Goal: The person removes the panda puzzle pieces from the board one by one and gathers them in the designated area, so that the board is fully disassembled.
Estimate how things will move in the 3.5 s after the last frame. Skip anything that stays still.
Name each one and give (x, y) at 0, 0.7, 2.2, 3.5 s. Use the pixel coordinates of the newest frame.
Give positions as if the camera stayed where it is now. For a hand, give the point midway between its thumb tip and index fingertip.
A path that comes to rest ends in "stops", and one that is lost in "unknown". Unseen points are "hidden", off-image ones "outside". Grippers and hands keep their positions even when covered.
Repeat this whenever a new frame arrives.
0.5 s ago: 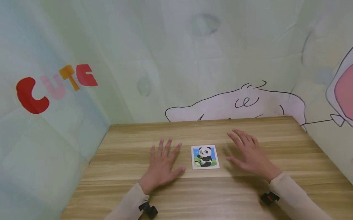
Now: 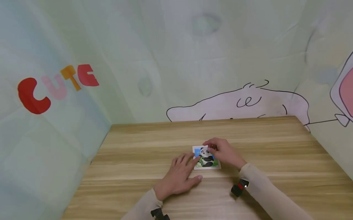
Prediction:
blue sky corner puzzle piece: (197, 151) (198, 151) (198, 151) (222, 150)
right hand: (199, 147) (195, 149) (193, 146) (212, 145)

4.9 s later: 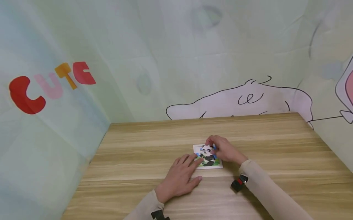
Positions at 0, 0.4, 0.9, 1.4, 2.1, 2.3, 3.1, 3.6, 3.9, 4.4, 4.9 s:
white panda face puzzle piece: (207, 149) (206, 149) (206, 149) (208, 143) (235, 148) (235, 149) (236, 148) (237, 146) stops
right hand: (203, 148) (201, 146) (200, 146) (203, 140) (230, 145) (227, 144) (227, 145) (219, 142) (205, 150) stops

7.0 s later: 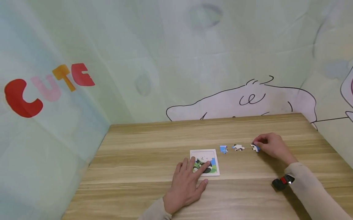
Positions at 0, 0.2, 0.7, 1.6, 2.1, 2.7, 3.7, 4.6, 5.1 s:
blue and green bamboo puzzle piece: (198, 163) (198, 163) (198, 163) (195, 162) (196, 161) (195, 161) (225, 154) (226, 160) hidden
right hand: (245, 143) (245, 143) (231, 143) (194, 156) (193, 157) (191, 158) (220, 150) (219, 155) (203, 155)

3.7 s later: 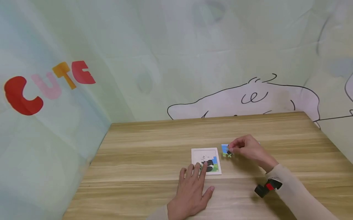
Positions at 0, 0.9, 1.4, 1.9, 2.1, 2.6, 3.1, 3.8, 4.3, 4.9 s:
black and white panda chest puzzle piece: (206, 160) (206, 160) (206, 160) (206, 160) (206, 160) (206, 160) (206, 159) (236, 153) (244, 157) (246, 157)
right hand: (221, 149) (220, 154) (204, 154) (201, 156) (201, 157) (202, 156) (198, 154) (228, 148) (236, 153) (230, 152)

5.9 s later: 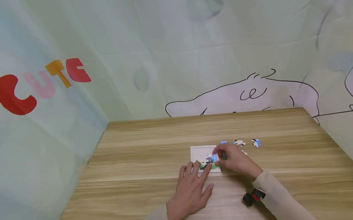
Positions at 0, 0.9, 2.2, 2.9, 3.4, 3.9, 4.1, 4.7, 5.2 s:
blue edge puzzle piece with panda arm: (213, 158) (213, 160) (261, 157) stops
left hand: (205, 172) (205, 172) (205, 172) (205, 172) (210, 179) (209, 182) stops
right hand: (207, 158) (209, 157) (254, 152) (241, 148) (205, 154) (193, 159) stops

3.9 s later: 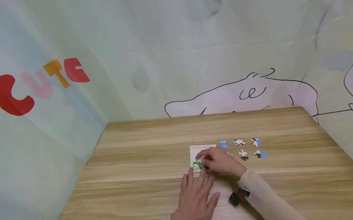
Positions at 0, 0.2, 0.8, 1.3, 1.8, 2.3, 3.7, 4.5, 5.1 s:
green corner puzzle piece with panda foot: (197, 164) (197, 165) (197, 164) (197, 164) (215, 154) (234, 168) hidden hidden hidden
right hand: (193, 159) (193, 160) (191, 160) (191, 159) (210, 149) (225, 161) (203, 163) (204, 163) (202, 160)

